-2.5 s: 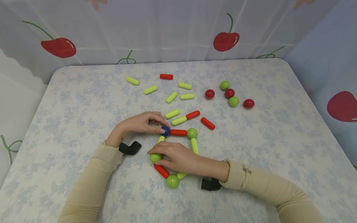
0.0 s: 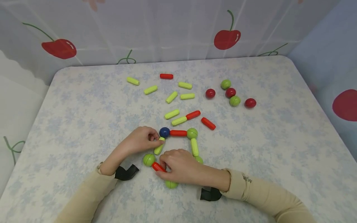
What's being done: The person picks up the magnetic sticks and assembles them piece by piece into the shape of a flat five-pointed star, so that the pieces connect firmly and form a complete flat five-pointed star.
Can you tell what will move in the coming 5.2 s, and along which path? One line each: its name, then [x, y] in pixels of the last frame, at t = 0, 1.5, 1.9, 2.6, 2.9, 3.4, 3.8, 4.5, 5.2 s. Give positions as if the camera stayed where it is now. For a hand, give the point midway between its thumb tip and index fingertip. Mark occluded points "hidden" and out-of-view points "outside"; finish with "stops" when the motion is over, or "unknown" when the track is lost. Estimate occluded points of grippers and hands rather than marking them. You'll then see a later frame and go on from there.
magnetic stick and ball pentagon frame: [175, 154] [174, 150] [172, 140] [172, 135] [172, 131] [172, 137] [172, 141] [176, 144] [179, 150]
red magnetic stick: [209, 123] [209, 123] [209, 123] [209, 123] [209, 123] [209, 123] [209, 123] [208, 124] [188, 118]
left hand: [161, 144] [151, 155] [150, 145] [150, 137] [151, 133] [150, 141] [150, 144] [156, 143] [157, 151]
right hand: [163, 172] [193, 164] [190, 155] [189, 150] [189, 146] [189, 152] [190, 156] [209, 127] [192, 118]

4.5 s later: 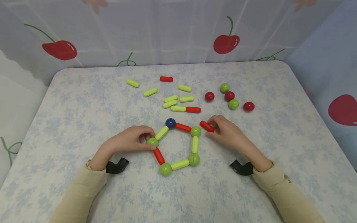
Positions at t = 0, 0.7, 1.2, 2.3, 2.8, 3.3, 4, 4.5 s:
magnetic stick and ball pentagon frame: [176, 146] [178, 152] stops
red magnetic stick: [207, 126] [187, 121] [183, 122] stops
red magnetic stick: [193, 110] [193, 110] [193, 110] [193, 109] [191, 111] [198, 110] [194, 123] [192, 124]
left hand: [156, 145] [156, 152] [157, 152] [174, 131] stops
right hand: [208, 129] [192, 121] [186, 119] [192, 110] [191, 112] [194, 112] [193, 121] [189, 121]

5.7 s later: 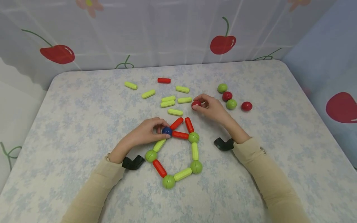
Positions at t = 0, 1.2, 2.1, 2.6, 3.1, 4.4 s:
magnetic stick and ball pentagon frame: [176, 155] [175, 155] [176, 159] [175, 160] [173, 161] [186, 146]
red magnetic stick: [177, 124] [177, 124] [176, 124] [176, 126] [178, 127] [157, 141]
red magnetic stick: [189, 125] [189, 125] [187, 127] [187, 130] [189, 133] [160, 127]
red magnetic ball: [196, 105] [183, 113] [181, 116] [180, 113] hidden [146, 127]
lime green magnetic stick: [175, 112] [175, 112] [175, 112] [172, 114] [170, 111] [190, 110]
left hand: [171, 134] [170, 133] [174, 138] [174, 139] [174, 139] [166, 144]
right hand: [195, 105] [182, 112] [182, 111] [175, 116] [174, 112] [194, 106]

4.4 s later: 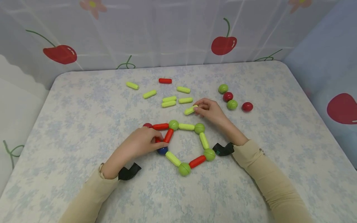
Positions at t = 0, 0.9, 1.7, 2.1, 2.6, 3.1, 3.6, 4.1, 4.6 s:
red magnetic stick: [158, 141] [155, 144] [155, 146] [152, 148] stops
lime green magnetic stick: [191, 110] [182, 119] [180, 120] [177, 120] stops
lime green magnetic stick: [186, 100] [186, 100] [186, 100] [186, 100] [185, 101] [191, 103] [189, 117] [187, 122] [189, 121]
left hand: [167, 144] [170, 130] [175, 131] [175, 131] [173, 131] stops
right hand: [195, 107] [187, 114] [186, 114] [187, 110] [190, 101] [194, 100] [190, 112] [187, 116] [186, 116]

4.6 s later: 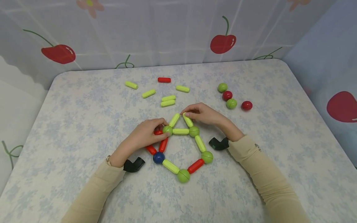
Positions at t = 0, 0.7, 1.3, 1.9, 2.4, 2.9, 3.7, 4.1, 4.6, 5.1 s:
green magnetic ball: [231, 104] [231, 104] [231, 104] [226, 94] [169, 108] [169, 108] [123, 115] stops
red magnetic ball: [227, 95] [227, 95] [227, 95] [227, 95] [227, 95] [219, 99] [206, 104] [199, 104] [182, 107] [180, 109]
left hand: [170, 133] [172, 129] [175, 131] [175, 131] [175, 131] [166, 121] [131, 115] [134, 109] [171, 127] [170, 131]
right hand: [185, 115] [186, 116] [231, 96] [221, 95] [185, 107] [175, 99] [204, 106] [198, 105] [182, 107] [178, 108]

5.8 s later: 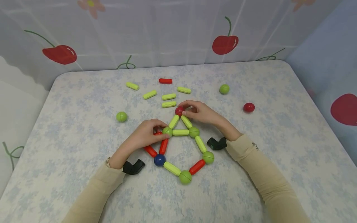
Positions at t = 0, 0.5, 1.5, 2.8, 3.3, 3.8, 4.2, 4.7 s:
magnetic stick and ball pentagon frame: [183, 152] [183, 152] [186, 144] [182, 147] stops
red magnetic stick: [151, 151] [151, 151] [175, 179] [171, 182] stops
red magnetic stick: [158, 133] [158, 133] [162, 171] [157, 173] stops
lime green magnetic stick: [174, 122] [174, 122] [159, 131] stops
lime green magnetic stick: [187, 122] [187, 122] [154, 144] [151, 149] stops
red magnetic ball: [180, 111] [178, 112] [147, 131] hidden hidden hidden hidden hidden
lime green magnetic stick: [169, 104] [169, 104] [169, 104] [176, 110] [172, 118] stops
lime green magnetic stick: [184, 90] [184, 90] [184, 90] [184, 90] [184, 90] [184, 90] [184, 91] [185, 101]
left hand: [170, 132] [170, 134] [160, 137] [168, 131] unknown
right hand: [181, 110] [199, 130] [198, 125] [180, 107] [176, 114] unknown

